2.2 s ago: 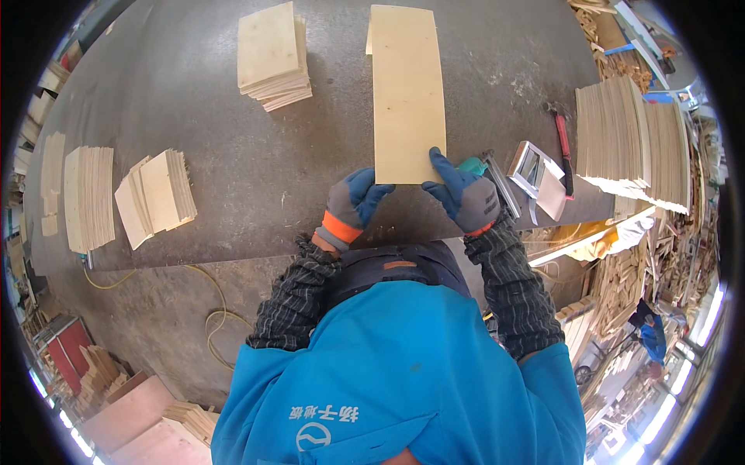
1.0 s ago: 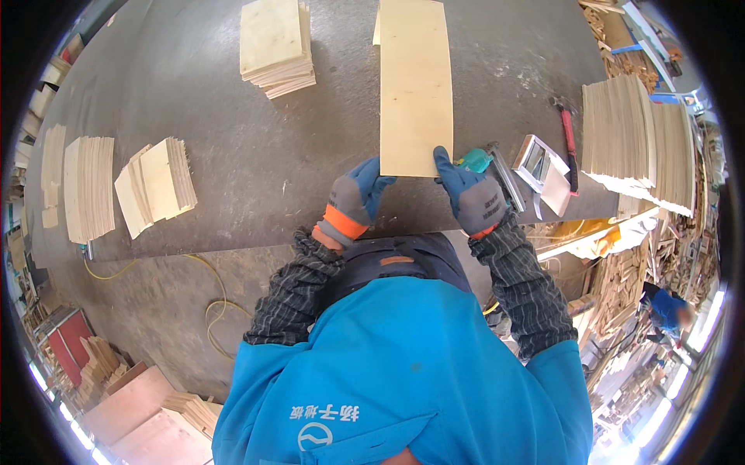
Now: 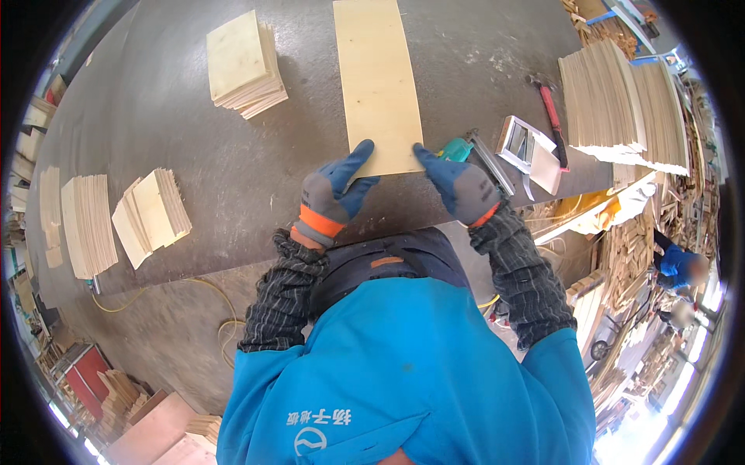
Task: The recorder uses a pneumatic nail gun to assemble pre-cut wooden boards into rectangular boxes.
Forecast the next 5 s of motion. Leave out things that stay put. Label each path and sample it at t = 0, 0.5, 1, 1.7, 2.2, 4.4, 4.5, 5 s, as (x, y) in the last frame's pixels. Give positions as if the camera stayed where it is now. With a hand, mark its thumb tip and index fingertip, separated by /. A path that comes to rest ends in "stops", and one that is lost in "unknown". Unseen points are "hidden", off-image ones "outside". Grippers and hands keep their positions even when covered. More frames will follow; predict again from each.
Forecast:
teal pneumatic nail gun: (468, 156) (468, 166) (516, 185) (478, 207) (477, 207) (427, 204) (425, 205) (420, 206)
right hand: (436, 183)/(424, 150) (463, 193)/(485, 163) (508, 216)/(502, 204) (469, 242)/(461, 224) (468, 241)/(462, 221) (423, 248)/(416, 220) (421, 248)/(417, 225) (418, 247)/(410, 218)

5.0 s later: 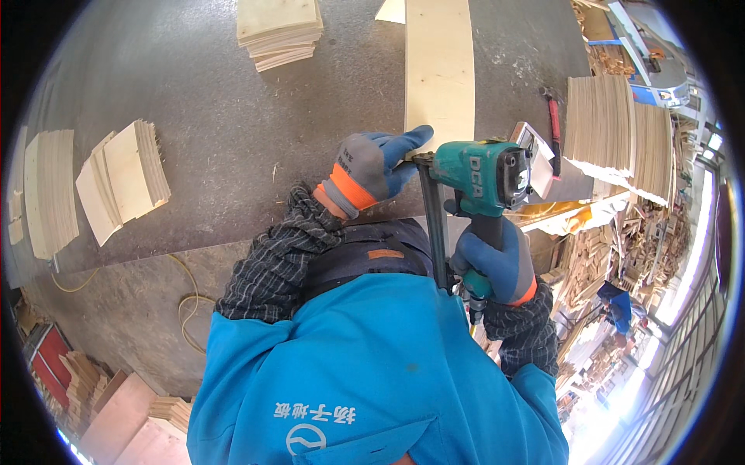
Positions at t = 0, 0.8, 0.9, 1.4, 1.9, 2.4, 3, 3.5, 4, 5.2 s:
teal pneumatic nail gun: (475, 201) (491, 204) (492, 205) (510, 208) (510, 208) (517, 188) (491, 166) stops
U-shaped plywood box frame: (440, 70) (437, 69) (439, 70) (437, 70) (436, 71) (435, 65) (399, 54) (449, 84) (414, 89) (410, 75)
left hand: (406, 165)/(426, 133) (420, 166)/(425, 132) (420, 166)/(422, 135) (421, 163)/(426, 132) (420, 164)/(424, 133) (420, 166)/(410, 116) (386, 117)/(396, 110) (373, 167)/(366, 139) (408, 176)/(409, 160) (379, 147)/(385, 115)
right hand: (470, 242)/(455, 210) (483, 240)/(470, 212) (483, 241)/(469, 209) (500, 241)/(489, 213) (502, 240)/(487, 214) (502, 211)/(507, 199) (469, 186)/(485, 151) (469, 191)/(465, 180) (578, 142)/(589, 156) (622, 199)/(623, 197)

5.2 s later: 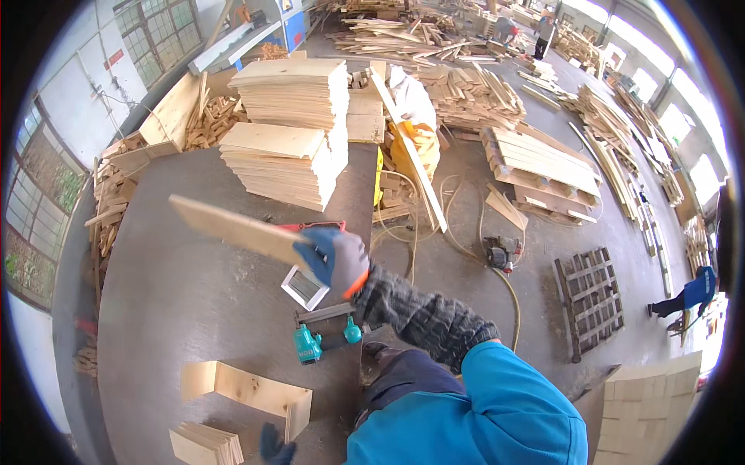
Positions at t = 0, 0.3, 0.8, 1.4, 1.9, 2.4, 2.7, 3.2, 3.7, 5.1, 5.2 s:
long plywood board: (242, 230) (222, 385) (222, 437) (241, 402) stops
left hand: (290, 440)/(274, 425) (229, 441)/(218, 412) (236, 460)/(219, 444) (248, 427)/(230, 415) (305, 439)/(276, 434) (298, 435)/(276, 432) (298, 435)/(276, 432) (299, 435)/(280, 432) (301, 435)/(281, 431) (301, 419)/(286, 420) (301, 419)/(286, 419)
right hand: (301, 250)/(304, 239) (291, 413)/(279, 399) (327, 420)/(307, 402) (313, 411)/(290, 389) (305, 407)/(284, 397) (301, 399)/(282, 396) (299, 398)/(281, 396) (307, 395)/(286, 397) (307, 397)/(288, 397) (337, 347)/(316, 321) (339, 340)/(322, 314)

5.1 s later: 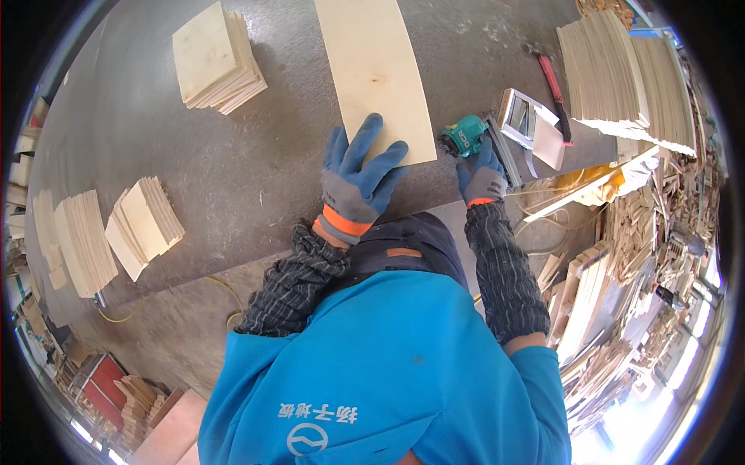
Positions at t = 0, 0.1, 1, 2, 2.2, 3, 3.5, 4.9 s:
teal pneumatic nail gun: (478, 145) (481, 146) (498, 205) (521, 210) (518, 216) (442, 204) (436, 203) (478, 205)
left hand: (399, 168)/(401, 151) (400, 168)/(403, 150) (408, 169)/(408, 152) (405, 170)/(406, 150) (391, 177)/(389, 145) (378, 177)/(371, 151) (375, 178)/(373, 152) (382, 177)/(372, 154)
right hand: (464, 166)/(490, 137) (470, 165)/(495, 140) (490, 239)/(483, 213) (511, 245)/(502, 213) (506, 251)/(498, 223) (437, 243)/(444, 244) (433, 242)/(439, 238) (470, 239)/(465, 220)

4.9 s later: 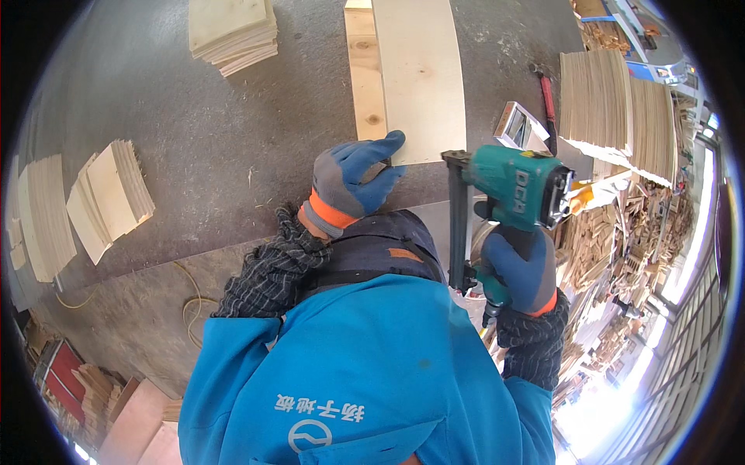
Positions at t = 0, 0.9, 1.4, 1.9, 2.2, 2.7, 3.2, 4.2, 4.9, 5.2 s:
teal pneumatic nail gun: (508, 209) (528, 209) (470, 162) (481, 150) stops
U-shaped plywood box frame: (365, 74) (365, 74) (375, 33) (411, 90) (426, 119) (408, 40) (419, 120) hidden hidden hidden
long plywood board: (420, 71) (421, 69) (413, 57) (423, 85) (408, 74) (434, 14) (417, 24) (426, 45) stops
left hand: (401, 168)/(397, 143) (398, 167)/(395, 142) (391, 125)/(366, 87) (325, 85)/(304, 44) (338, 121)/(309, 85) (355, 2)/outside (402, 92)/(377, 48) (373, 124)/(384, 98) (375, 127)/(394, 105) (375, 126)/(391, 104)
right hand: (494, 240)/(485, 221) (510, 231)/(503, 214) (469, 177)/(486, 161) (479, 128)/(504, 120) (481, 88)/(492, 81) (453, 96)/(476, 91) (448, 118)/(457, 98) (440, 143)/(441, 128) (449, 144)/(449, 128) (445, 146)/(447, 137)

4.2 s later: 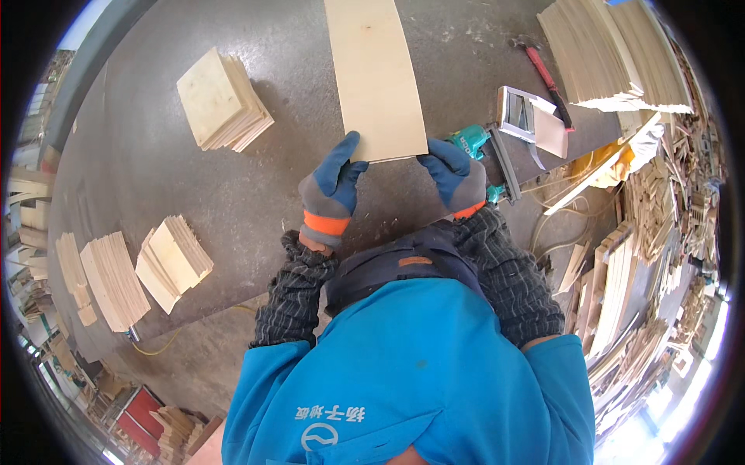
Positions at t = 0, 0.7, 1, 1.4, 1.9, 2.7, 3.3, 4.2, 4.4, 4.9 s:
teal pneumatic nail gun: (483, 156) (483, 156) (483, 156) (483, 156) (483, 156) (483, 156) (477, 151) (430, 185) stops
U-shaped plywood box frame: hidden hidden hidden (340, 97) (340, 98) (338, 97) (334, 94) (328, 106) stops
left hand: (356, 162)/(355, 138) (357, 165)/(363, 142) (358, 163)/(360, 141) (358, 168)/(364, 144) (367, 167)/(365, 141) (367, 166)/(362, 145) (370, 165)/(363, 143) (371, 168)/(369, 143) stops
right hand: (425, 158)/(423, 143) (427, 157)/(424, 142) (429, 160)/(430, 150) (433, 158)/(438, 154) (434, 157)/(442, 154) (444, 159)/(442, 149) (474, 168)/(493, 148) (428, 224)/(434, 225) (425, 225)/(430, 225) (422, 223)/(421, 199)

